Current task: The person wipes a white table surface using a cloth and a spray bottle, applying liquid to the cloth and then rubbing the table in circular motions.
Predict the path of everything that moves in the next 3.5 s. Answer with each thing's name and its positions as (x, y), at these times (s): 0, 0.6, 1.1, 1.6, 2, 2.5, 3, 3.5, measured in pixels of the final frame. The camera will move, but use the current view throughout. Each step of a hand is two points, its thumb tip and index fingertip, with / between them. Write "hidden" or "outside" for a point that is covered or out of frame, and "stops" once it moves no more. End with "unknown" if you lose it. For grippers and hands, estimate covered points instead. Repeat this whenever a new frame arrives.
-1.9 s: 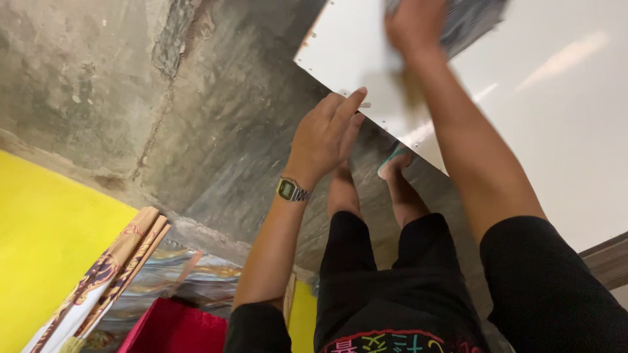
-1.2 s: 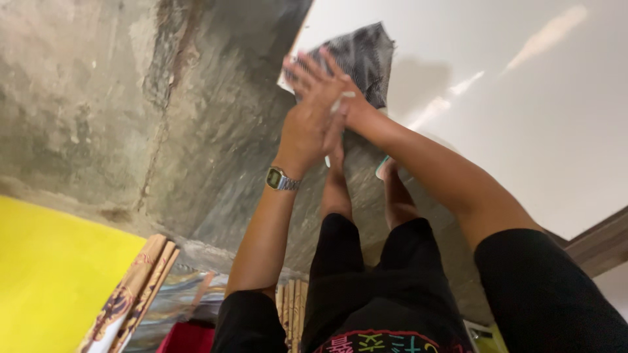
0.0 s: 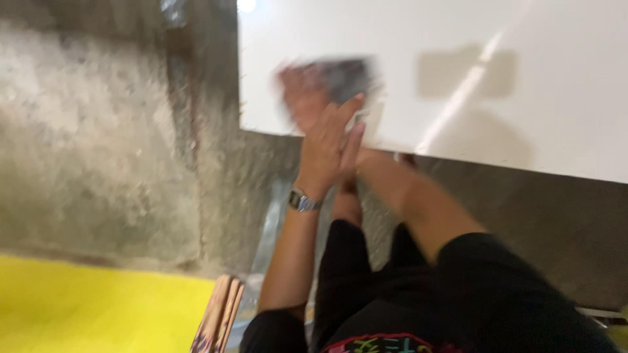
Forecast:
gray patterned cloth: (332, 86) (601, 91) (433, 59) (421, 56) (425, 95) (423, 103) (467, 129) (590, 177)
small clear spray bottle: (348, 127) (399, 126) (417, 114) (341, 99) (415, 106) (428, 120) (400, 87) (531, 130)
left hand: (360, 125)/(358, 96) (412, 118)/(415, 93) (425, 112)/(428, 84) (364, 96)/(341, 74) (412, 114)/(430, 89) (427, 119)/(439, 105) (418, 87)/(421, 72) (533, 129)/(548, 119)
right hand: (280, 111)/(269, 78) (572, 58)/(620, 43) (395, 50)/(408, 12) (371, 62)/(376, 24) (388, 110)/(376, 75) (386, 128)/(379, 86) (515, 121)/(484, 89) (567, 157)/(598, 141)

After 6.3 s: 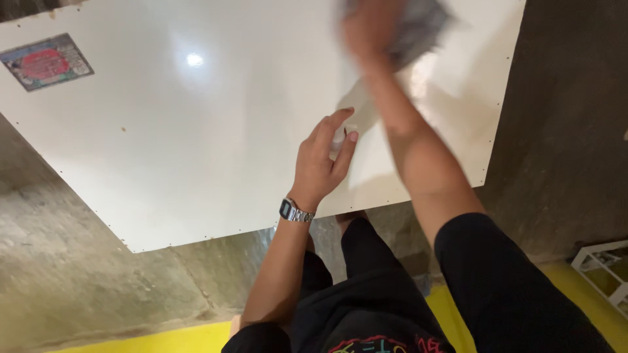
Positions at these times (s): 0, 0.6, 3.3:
gray patterned cloth: hidden (477, 53) (254, 92)
small clear spray bottle: (339, 142) (347, 143) (146, 254)
left hand: (354, 134)/(350, 110) (363, 136)/(362, 115) (154, 246)/(144, 234)

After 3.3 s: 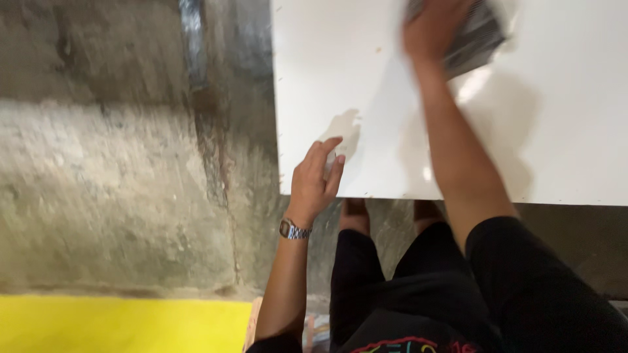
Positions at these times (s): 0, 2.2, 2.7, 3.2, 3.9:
gray patterned cloth: (461, 34) hidden (441, 90) (343, 100) (549, 119)
small clear spray bottle: (329, 164) (368, 182) (323, 205) (316, 211) (404, 202)
left hand: (342, 157)/(340, 139) (376, 174)/(371, 159) (330, 198)/(323, 185) (322, 204)/(313, 193) (413, 195)/(413, 181)

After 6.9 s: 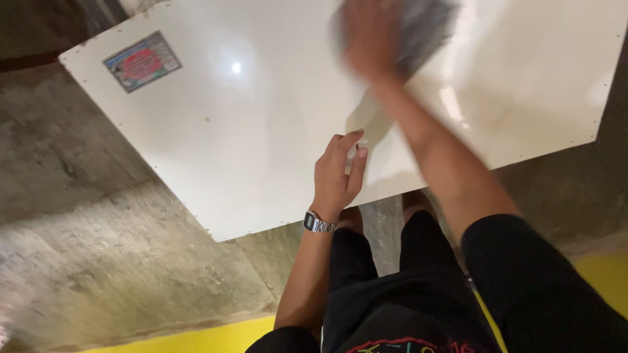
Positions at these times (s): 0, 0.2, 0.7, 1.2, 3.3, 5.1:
gray patterned cloth: hidden (312, 92) (474, 114) (567, 61) (248, 120) hidden
small clear spray bottle: (350, 157) (335, 154) (353, 153) (383, 144) (199, 197) (161, 225)
left hand: (363, 148)/(359, 131) (347, 148)/(342, 132) (366, 147)/(363, 129) (396, 137)/(396, 120) (203, 189)/(190, 178) (160, 216)/(149, 211)

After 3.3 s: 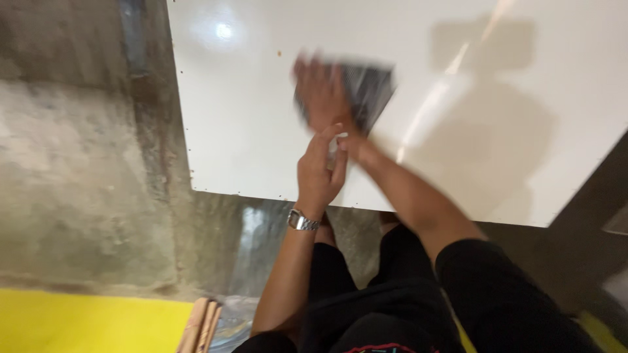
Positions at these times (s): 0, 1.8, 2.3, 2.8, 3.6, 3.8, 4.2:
gray patterned cloth: (351, 93) hidden (289, 104) (296, 57) (279, 124) (275, 137) (394, 101)
small clear spray bottle: (334, 149) (230, 162) (228, 162) (225, 173) (242, 179) (258, 171) (343, 183)
left hand: (343, 142)/(339, 124) (237, 150)/(225, 137) (236, 153)/(224, 140) (233, 164)/(221, 152) (251, 168)/(242, 155) (268, 167)/(260, 153) (353, 175)/(353, 161)

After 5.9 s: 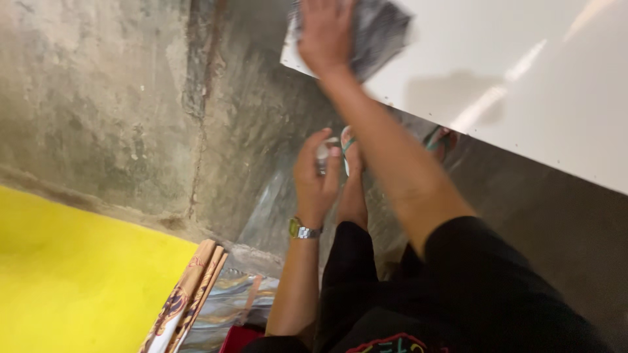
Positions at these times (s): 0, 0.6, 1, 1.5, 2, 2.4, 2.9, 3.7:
gray patterned cloth: (358, 31) (521, 143) (609, 194) outside (610, 130) (622, 208) outside (415, 10)
small clear spray bottle: (324, 156) (422, 174) (548, 206) outside outside outside outside (436, 114)
left hand: (336, 149)/(329, 132) (434, 173)/(438, 156) (555, 206)/(569, 192) outside outside outside outside (447, 113)/(452, 91)
right hand: (307, 28)/outside (485, 110)/(519, 90) (604, 158)/outside outside (592, 95)/(622, 76) (610, 175)/outside outside (350, 17)/outside

